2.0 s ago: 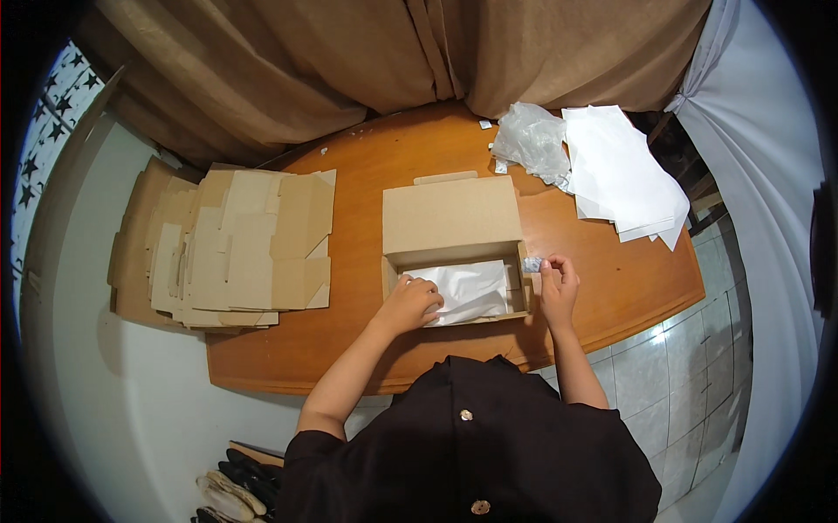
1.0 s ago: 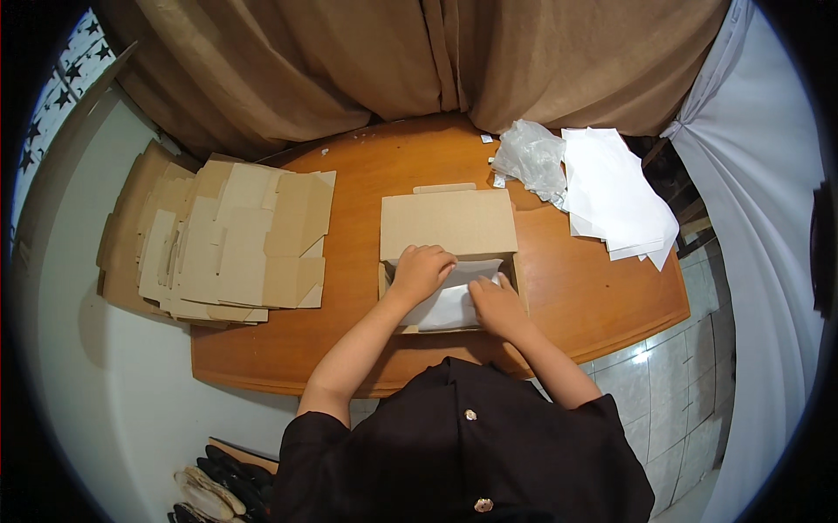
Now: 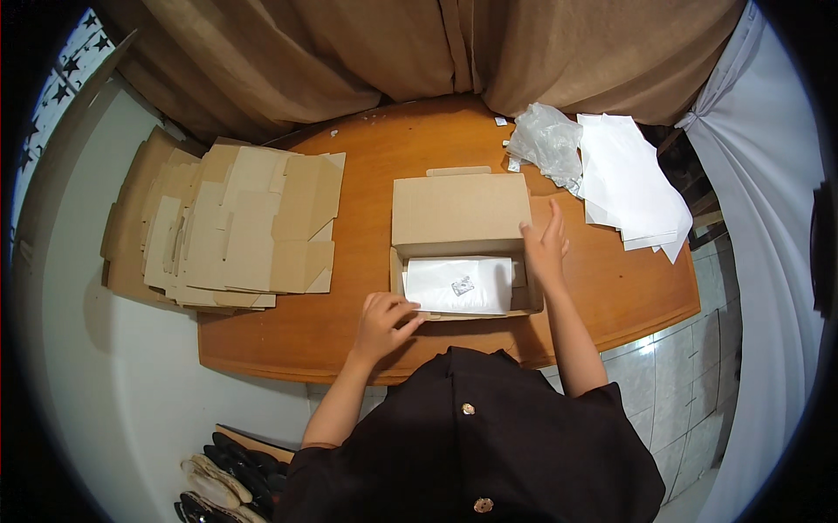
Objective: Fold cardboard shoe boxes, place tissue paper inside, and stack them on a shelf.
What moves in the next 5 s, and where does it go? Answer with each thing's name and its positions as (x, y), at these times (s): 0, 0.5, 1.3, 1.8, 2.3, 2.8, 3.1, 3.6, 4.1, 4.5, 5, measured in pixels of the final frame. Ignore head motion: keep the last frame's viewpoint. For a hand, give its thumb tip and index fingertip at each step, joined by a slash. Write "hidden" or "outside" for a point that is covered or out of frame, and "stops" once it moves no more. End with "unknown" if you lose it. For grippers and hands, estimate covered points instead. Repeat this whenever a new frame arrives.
brown cardboard shoe box: (465, 251) (469, 251) (468, 261) (466, 268) (436, 263) (444, 264) (429, 299) (332, 456) outside hidden hidden
left hand: (419, 319)/(416, 307) (426, 309)/(424, 300) (436, 303)/(411, 272) (414, 297)/(414, 280) (426, 308)/(403, 287) (430, 303)/(408, 281) unknown
right hand: (525, 227)/(551, 201) (513, 244)/(560, 201) (500, 303)/(517, 280) (535, 291)/(546, 272) (496, 294)/(493, 287) (493, 305)/(485, 284) (475, 355)/(475, 326) (397, 505)/(405, 452) outside unknown

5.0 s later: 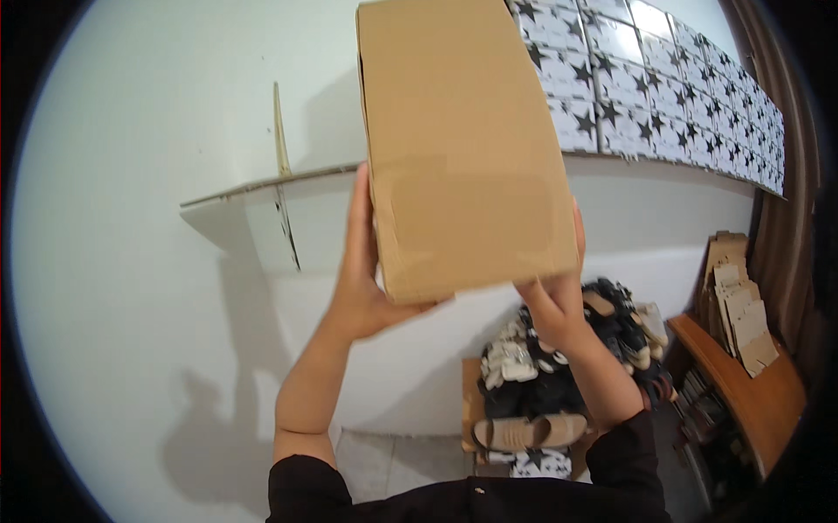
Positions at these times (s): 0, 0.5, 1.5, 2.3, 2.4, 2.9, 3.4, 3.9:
brown cardboard shoe box: (465, 154) (373, 37) (388, 44) (415, 58) (415, 58) hidden hidden hidden
left hand: (454, 301)/(361, 166) (336, 47)/(312, 30) (395, 75)/(378, 49) (399, 273)/(389, 237) (392, 343)/(393, 306) (621, 392)/(623, 386) (716, 427)/(721, 423) (733, 400)/(739, 393)
right hand: (515, 271)/(566, 199) (403, 49)/(441, 4) (402, 65)/(402, 26) (505, 262)/(507, 235) (536, 293)/(542, 268) (701, 447)/(716, 436) (740, 466)/(752, 457) unknown

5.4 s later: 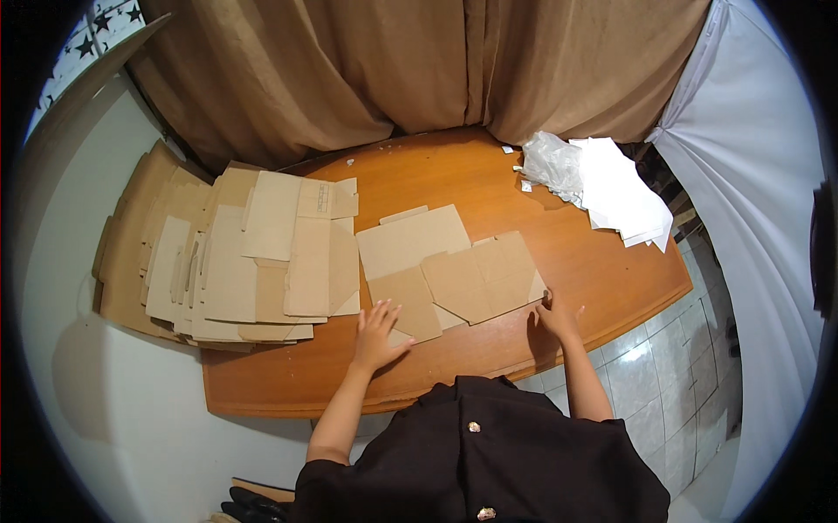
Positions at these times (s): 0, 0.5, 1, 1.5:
flat cardboard shoe box blank: (452, 277) (452, 274) (467, 292) (445, 301)
left hand: (411, 339)/(400, 311) (426, 334)/(419, 319) (369, 305)/(380, 312) (360, 304)/(376, 291)
right hand: (536, 308)/(549, 290) (537, 306)/(547, 291) (592, 285)/(581, 276) (515, 255)/(502, 251)

